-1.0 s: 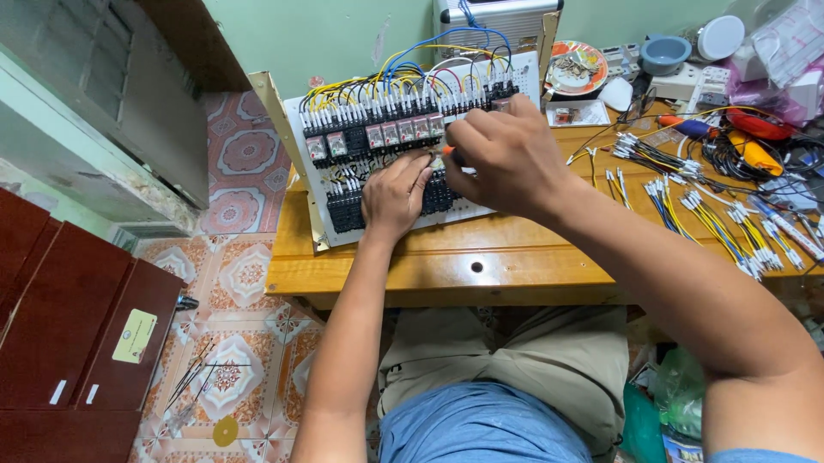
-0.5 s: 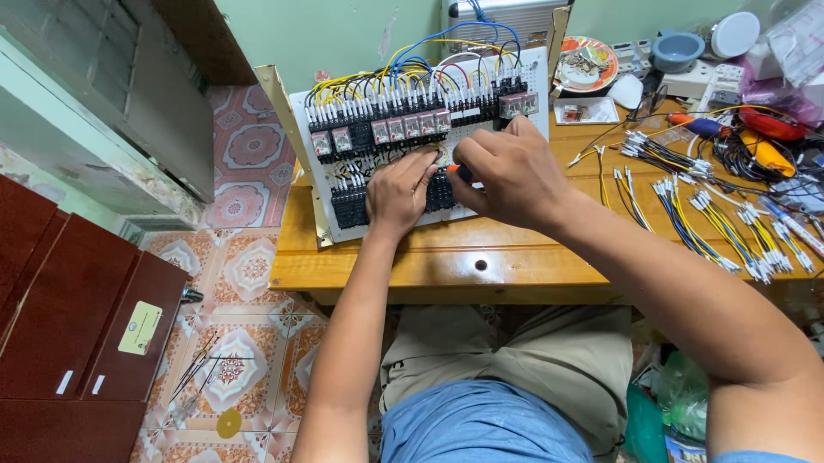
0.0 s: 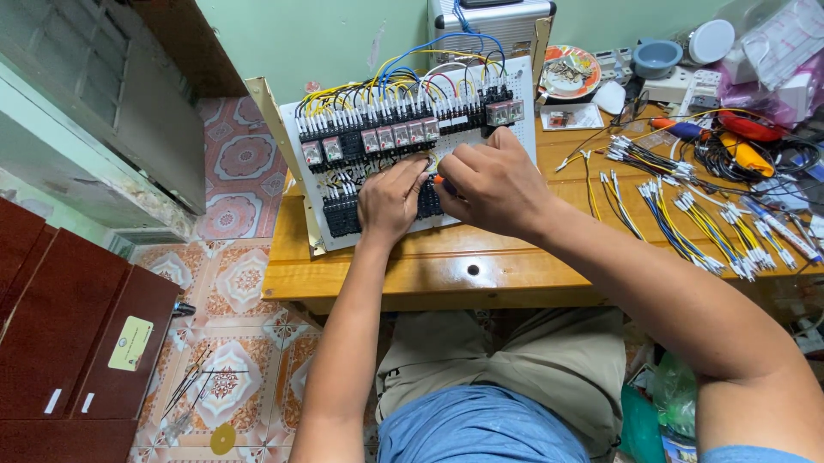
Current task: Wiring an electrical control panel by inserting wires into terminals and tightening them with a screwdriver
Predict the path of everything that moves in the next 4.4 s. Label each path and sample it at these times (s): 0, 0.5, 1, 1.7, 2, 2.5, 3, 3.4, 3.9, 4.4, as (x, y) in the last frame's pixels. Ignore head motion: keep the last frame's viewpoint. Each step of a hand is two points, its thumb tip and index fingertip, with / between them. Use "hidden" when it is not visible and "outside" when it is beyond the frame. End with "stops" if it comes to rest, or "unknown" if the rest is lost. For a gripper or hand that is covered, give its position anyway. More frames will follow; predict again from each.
right hand: (440, 181)/(456, 180) (439, 182)/(453, 183) (431, 208)/(440, 197) (434, 207)/(426, 189) (429, 214)/(418, 199) (425, 225)/(420, 209) (427, 220)/(422, 206) (427, 219)/(422, 206) (436, 209)/(431, 199) (440, 209)/(433, 195)

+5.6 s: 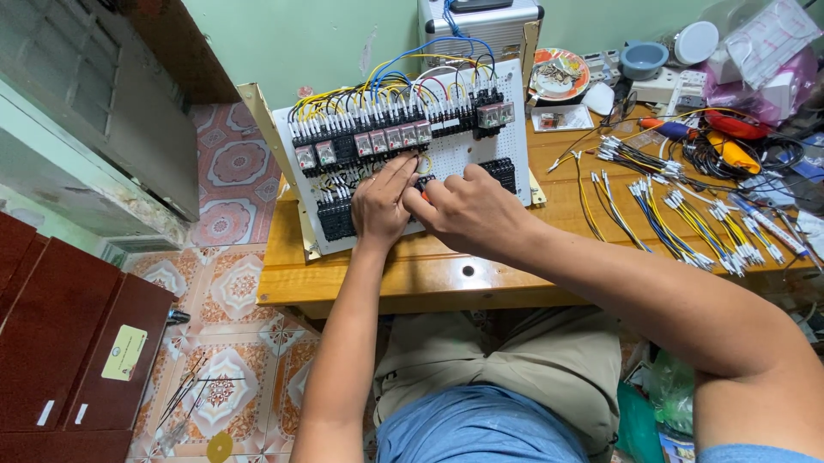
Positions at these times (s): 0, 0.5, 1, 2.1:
screwdriver with orange and blue handle: (425, 195) hidden hidden (496, 201)
left hand: (418, 176)/(419, 159) (414, 175)/(418, 160) (415, 176)/(419, 161) (419, 190)/(423, 181)
right hand: (424, 209)/(420, 194) (423, 211)/(424, 192) (431, 208)/(428, 195) (512, 223)/(500, 193)

